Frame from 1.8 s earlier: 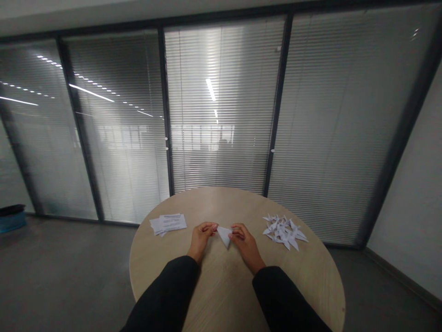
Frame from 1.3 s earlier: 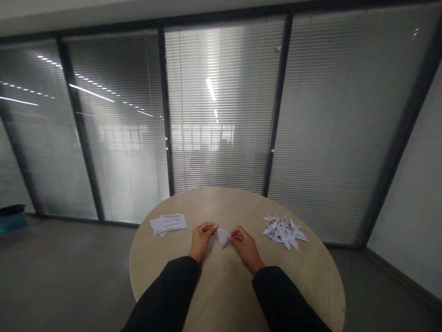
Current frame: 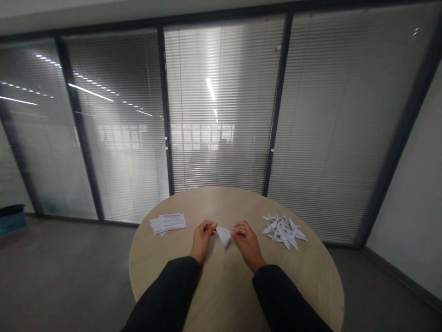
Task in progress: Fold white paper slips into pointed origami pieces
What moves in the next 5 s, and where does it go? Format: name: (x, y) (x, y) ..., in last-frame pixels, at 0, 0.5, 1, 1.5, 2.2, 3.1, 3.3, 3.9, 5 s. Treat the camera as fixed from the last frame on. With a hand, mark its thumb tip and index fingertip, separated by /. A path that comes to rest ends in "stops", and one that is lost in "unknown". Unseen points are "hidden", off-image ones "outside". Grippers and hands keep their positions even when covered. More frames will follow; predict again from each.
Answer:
left hand: (217, 224)/(217, 226) (224, 232)/(224, 225) (227, 235)/(227, 234) (225, 233)/(224, 236) (224, 232)/(224, 236) (224, 235)/(225, 236) (225, 238)/(226, 237) (221, 227)/(223, 223) (221, 226)/(220, 227)
right hand: (231, 232)/(235, 228) (234, 232)/(233, 231) (230, 234)/(226, 234) (228, 234)/(226, 232) (228, 234)/(225, 237) (227, 237)/(224, 230) (227, 236)/(224, 232) (229, 234)/(228, 236) (226, 237)/(225, 239)

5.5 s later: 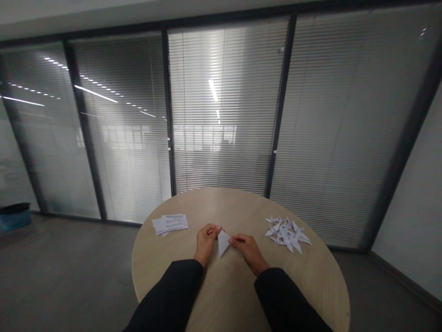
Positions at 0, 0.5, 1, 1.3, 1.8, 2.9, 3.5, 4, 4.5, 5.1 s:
white printed paper slip: (223, 242) (225, 248) (225, 247) (225, 248) (225, 249) (222, 247) (222, 245) (221, 242) (221, 238) (225, 232)
left hand: (222, 226)/(221, 231) (226, 230)/(224, 233) (222, 227)/(225, 234) (231, 236)/(225, 234) (229, 233)/(226, 232) (217, 229)/(216, 218) (219, 225)/(209, 214) (217, 223)/(208, 213) (214, 221)/(208, 213) (216, 224)/(217, 222)
right hand: (229, 239)/(228, 241) (226, 239)/(229, 243) (227, 238)/(231, 244) (227, 239)/(230, 244) (226, 239)/(229, 244) (226, 241)/(227, 245) (227, 240)/(228, 244) (223, 244)/(226, 241) (224, 245)/(227, 235) (231, 237)/(231, 232)

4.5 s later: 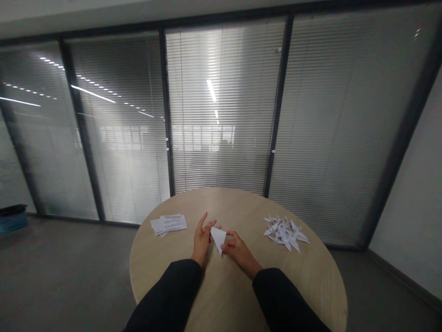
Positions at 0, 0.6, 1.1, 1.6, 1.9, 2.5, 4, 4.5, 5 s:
white printed paper slip: (218, 238) (222, 232) (228, 235) (220, 232) (220, 233) (222, 232) (229, 241) stops
left hand: (211, 221)/(206, 213) (214, 224)/(215, 222) (225, 237)/(225, 230) (218, 228)/(218, 237) (219, 230)/(219, 238) (221, 229)/(223, 234) (229, 242)/(229, 236) (216, 226)/(231, 235) (225, 234)/(234, 239)
right hand: (221, 245)/(224, 235) (229, 237)/(229, 232) (232, 233)/(234, 231) (231, 234)/(227, 234) (225, 243)/(221, 238) (226, 237)/(224, 240) (232, 236)/(233, 232) stops

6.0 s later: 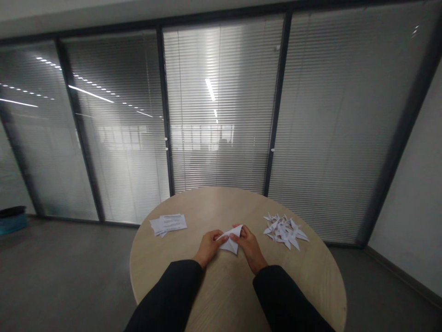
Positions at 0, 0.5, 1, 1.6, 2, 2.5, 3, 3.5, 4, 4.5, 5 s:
white printed paper slip: (231, 241) (232, 243) (233, 244) (232, 244) (236, 242) (239, 236) (238, 240) (235, 238) (226, 239) (219, 234) (220, 233)
left hand: (229, 236)/(226, 242) (229, 236)/(228, 239) (230, 237)/(229, 240) (228, 237)/(227, 240) (228, 236)/(227, 241) (221, 230)/(221, 236) (237, 262)/(235, 230) (231, 240)/(233, 231) (225, 234)/(227, 236) (220, 230)/(222, 230) (219, 232)/(221, 230)
right hand: (231, 234)/(234, 227) (229, 235)/(231, 233) (236, 229)/(237, 234) (240, 227)/(237, 228) (242, 227)/(241, 227) (248, 226)/(248, 228) (244, 228)/(244, 230) (241, 226)/(235, 227) (233, 233)/(230, 229) (231, 243)/(225, 236) (227, 240)/(228, 238)

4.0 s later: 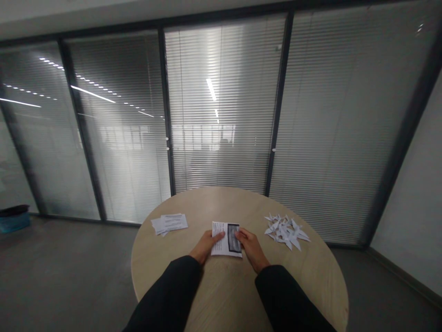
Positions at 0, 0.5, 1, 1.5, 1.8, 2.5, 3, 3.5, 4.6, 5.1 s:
left hand: (226, 233)/(228, 236) (221, 229)/(223, 230) (220, 231)/(222, 229) (223, 234)/(227, 231) (219, 225)/(227, 229) (229, 237)/(229, 230) (225, 232)/(220, 226) stops
right hand: (234, 232)/(231, 229) (232, 243)/(226, 236) (228, 240)/(229, 238) (233, 233)/(230, 233) (235, 230)/(236, 233) (235, 231)/(239, 223) (235, 230)/(234, 229) (234, 231)/(233, 226) (232, 233)/(231, 230) (232, 232)/(231, 229)

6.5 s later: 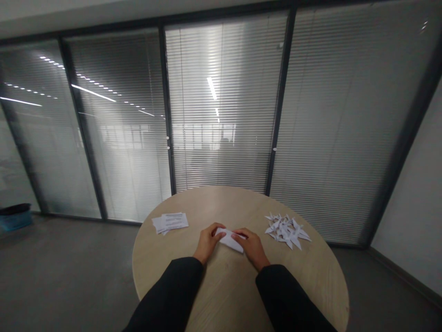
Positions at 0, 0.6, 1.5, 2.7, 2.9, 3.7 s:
left hand: (226, 233)/(226, 230) (232, 240)/(224, 226) (223, 227)/(224, 230) (217, 224)/(218, 230) (219, 223)/(220, 228) (222, 228)/(222, 234)
right hand: (232, 234)/(232, 234) (232, 233)/(231, 235) (229, 235)/(229, 237) (224, 241)/(225, 242) (225, 241)/(225, 242) (229, 236)/(230, 237)

